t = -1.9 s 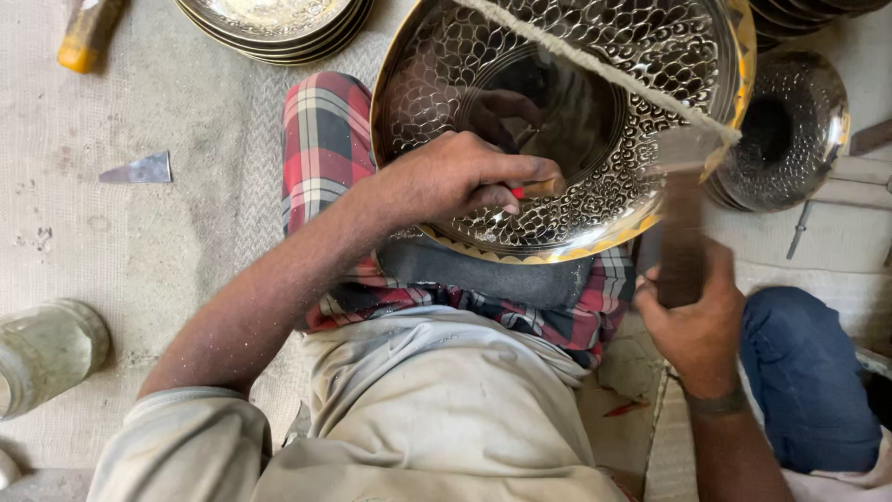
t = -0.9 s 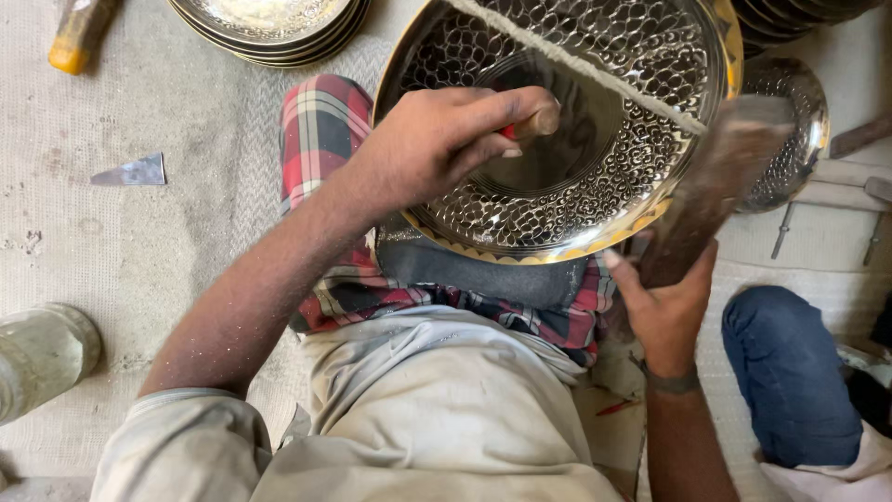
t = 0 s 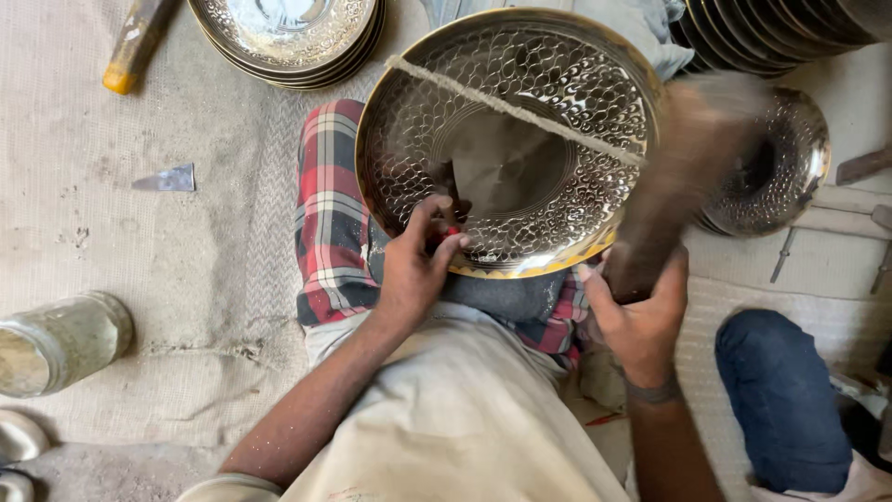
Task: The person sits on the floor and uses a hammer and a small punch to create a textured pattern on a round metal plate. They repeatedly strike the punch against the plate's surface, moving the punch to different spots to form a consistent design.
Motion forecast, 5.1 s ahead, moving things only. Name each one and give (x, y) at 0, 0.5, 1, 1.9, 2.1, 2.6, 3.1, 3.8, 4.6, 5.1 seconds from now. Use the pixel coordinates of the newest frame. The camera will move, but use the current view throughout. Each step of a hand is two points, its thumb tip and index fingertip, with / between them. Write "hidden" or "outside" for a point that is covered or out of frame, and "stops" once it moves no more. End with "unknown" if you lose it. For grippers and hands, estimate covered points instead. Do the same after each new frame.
wooden mallet bar: (672, 188) (571, 152) (589, 156) (583, 191) (619, 238) (605, 227) (606, 237) (606, 251) (552, 221) (547, 209)
right hand: (583, 272)/(640, 227) (608, 246)/(597, 165) (623, 263)/(594, 184) (622, 245)/(612, 170) (622, 256)/(597, 191) (624, 253)/(593, 186) (620, 275)/(598, 197) (613, 288)/(594, 204) (583, 283)/(596, 217) (613, 256)/(571, 199)

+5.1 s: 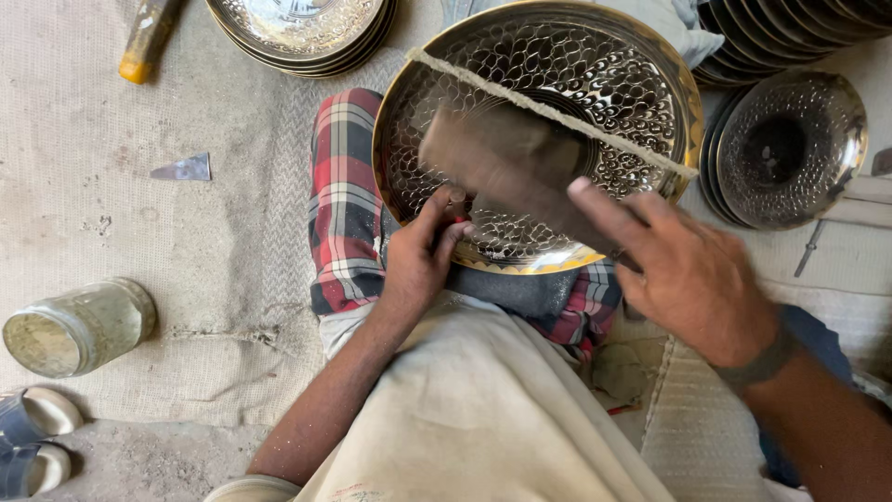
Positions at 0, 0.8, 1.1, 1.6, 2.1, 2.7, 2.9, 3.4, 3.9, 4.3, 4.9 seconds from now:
wooden mallet bar: (557, 202) (592, 207) (579, 189) (629, 212) (640, 228) (596, 197) (624, 230) (590, 198) (614, 237) (662, 238) (717, 265)
small punch with red band: (457, 211) (458, 214) (459, 213) (462, 216) (462, 216) (462, 211) (463, 214) (465, 212) (466, 213) (474, 193) (531, 215)
left hand: (467, 228)/(455, 192) (469, 227)/(455, 190) (468, 228)/(457, 191) (467, 227)/(456, 185) (468, 228)/(460, 188) (469, 227)/(461, 186) (468, 228)/(461, 183) (471, 230)/(465, 189) (470, 228)/(462, 185) (484, 213)/(486, 169) (518, 233)/(552, 195)
right hand: (626, 251)/(582, 194) (628, 229)/(588, 178) (618, 240)/(600, 165) (633, 235)/(609, 167) (640, 233)/(614, 175) (637, 239)/(625, 170) (634, 260)/(615, 179) (625, 258)/(623, 176) (629, 274)/(614, 191) (638, 289)/(673, 245) (624, 290)/(651, 275)

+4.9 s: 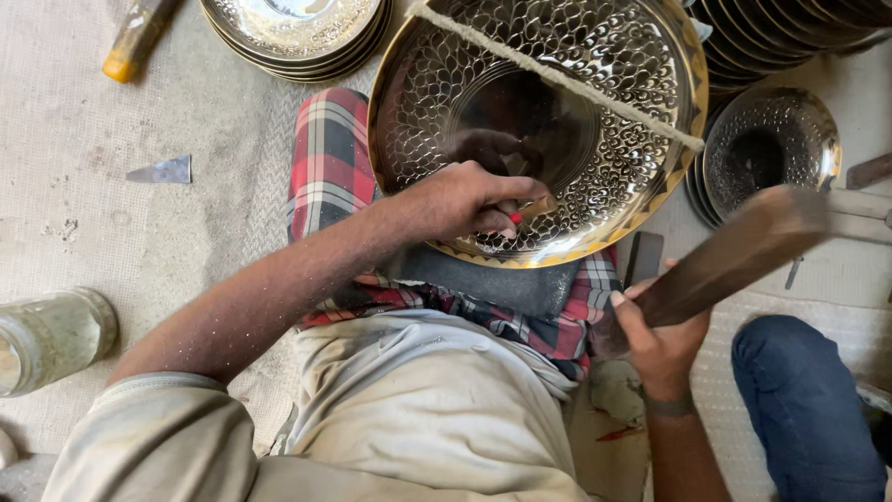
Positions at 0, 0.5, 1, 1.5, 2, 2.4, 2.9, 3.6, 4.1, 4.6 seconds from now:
wooden mallet bar: (718, 265) (612, 245) (690, 244) (625, 244) (699, 241) (625, 240) (709, 236) (617, 244) (613, 255) (625, 239)
right hand: (622, 296)/(650, 279) (625, 298)/(657, 264) (624, 298)/(659, 262) (627, 297)/(658, 257) (636, 293)/(679, 255) (626, 291)/(659, 252) (634, 288)/(670, 261) (629, 298)/(667, 254) (621, 308)/(657, 269) (632, 292)/(672, 252)

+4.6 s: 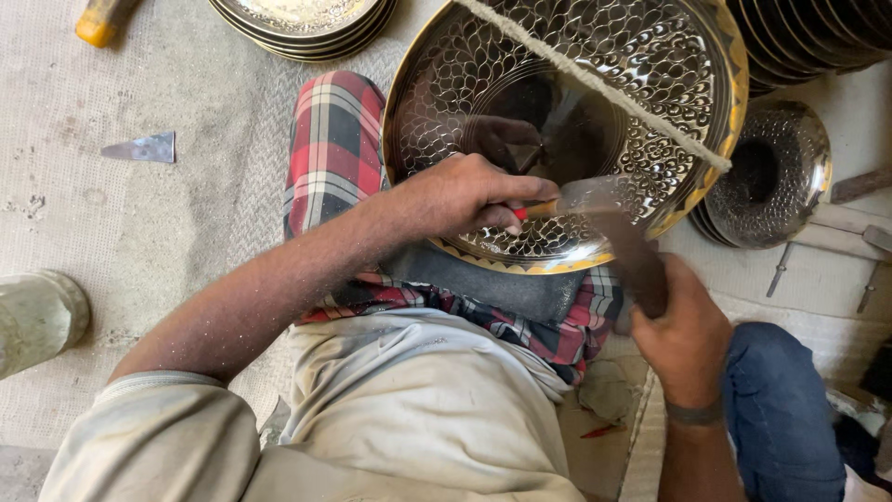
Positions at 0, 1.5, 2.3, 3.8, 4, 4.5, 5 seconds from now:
wooden mallet bar: (627, 248) (730, 209) (746, 308) (711, 263) (705, 262) (638, 262) (631, 275)
small punch with red band: (532, 211) (528, 197) (541, 174) (559, 209) stops
left hand: (516, 230)/(556, 190) (523, 217)/(552, 173) (537, 207)/(567, 153) (534, 222)/(591, 188) (535, 222)/(591, 189) (539, 227)/(593, 197) (534, 231)/(585, 205)
right hand: (632, 301)/(674, 263) (647, 273)/(695, 233) (603, 321)/(670, 288) (626, 311)/(682, 280) (621, 314)/(679, 282) (618, 316)/(668, 282) (607, 329)/(656, 299)

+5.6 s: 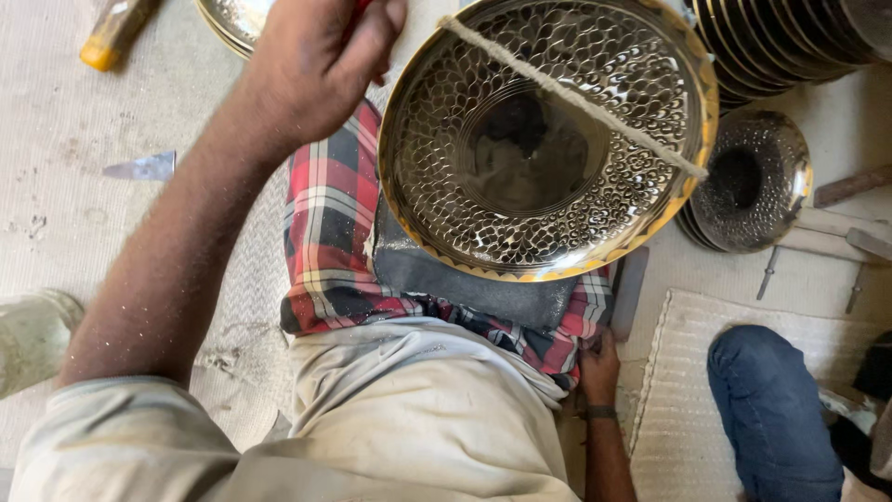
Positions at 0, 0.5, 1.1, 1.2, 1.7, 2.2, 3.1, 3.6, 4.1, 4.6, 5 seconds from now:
wooden mallet bar: hidden hidden hidden hidden (710, 331) (638, 319) (688, 312) (647, 300) (683, 301) (633, 300) (649, 307)
small punch with red band: (362, 6) outside (401, 231) (433, 238) (534, 223) (552, 248) stops
large gold-rimmed patterned metal plate: (546, 137) (553, 132) (584, 129) stops
left hand: (384, 13)/(391, 27) (476, 23)/outside (414, 249)/(410, 206) (449, 257)/(439, 210) (526, 253)/(562, 202) (530, 262)/(576, 239) (529, 259)/(575, 238) (533, 262)/(574, 232) (534, 259)/(576, 237) stops
right hand: (595, 330)/(608, 317) (616, 230)/(635, 217) (599, 321)/(611, 312) (566, 350)/(574, 344) (625, 362)/(671, 347) (625, 337)/(668, 316) (630, 329)/(670, 310) (629, 332)/(668, 307) (623, 323)/(660, 303) (629, 332)/(661, 307) (621, 331)/(664, 303)

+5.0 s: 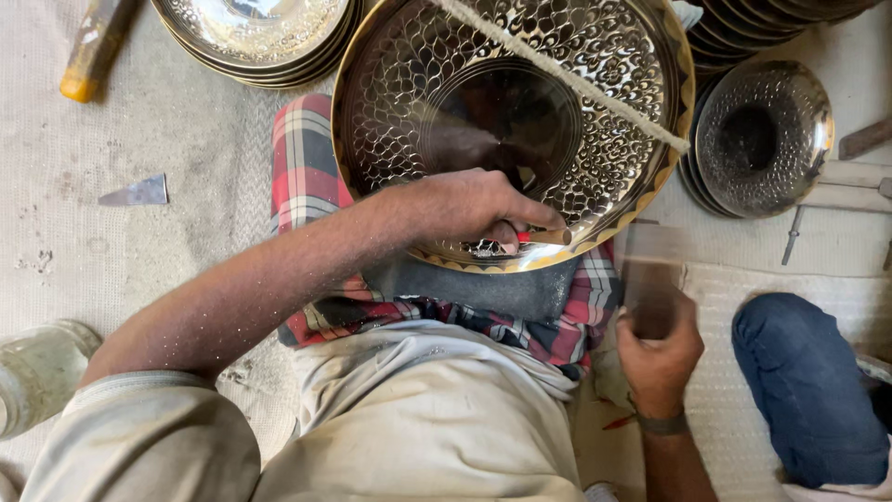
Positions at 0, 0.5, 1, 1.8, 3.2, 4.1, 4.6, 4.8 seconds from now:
wooden mallet bar: (652, 286) (639, 273) (685, 281) (759, 280) (750, 262) (718, 267) (637, 257) (743, 263)
small punch with red band: (537, 237) (539, 235) (536, 234) (537, 212) (536, 213) (537, 205) stops
left hand: (524, 241)/(568, 223) (524, 244)/(567, 220) (523, 246)/(570, 218) (519, 236)/(560, 191) (518, 227)/(565, 198) (518, 221)/(567, 183) stops
right hand: (625, 312)/(668, 281) (637, 298)/(668, 282) (629, 306)/(661, 291) (625, 283)/(683, 265) (644, 285)/(670, 265) (630, 313)/(673, 272) (630, 303)/(673, 265) (640, 304)/(673, 271)

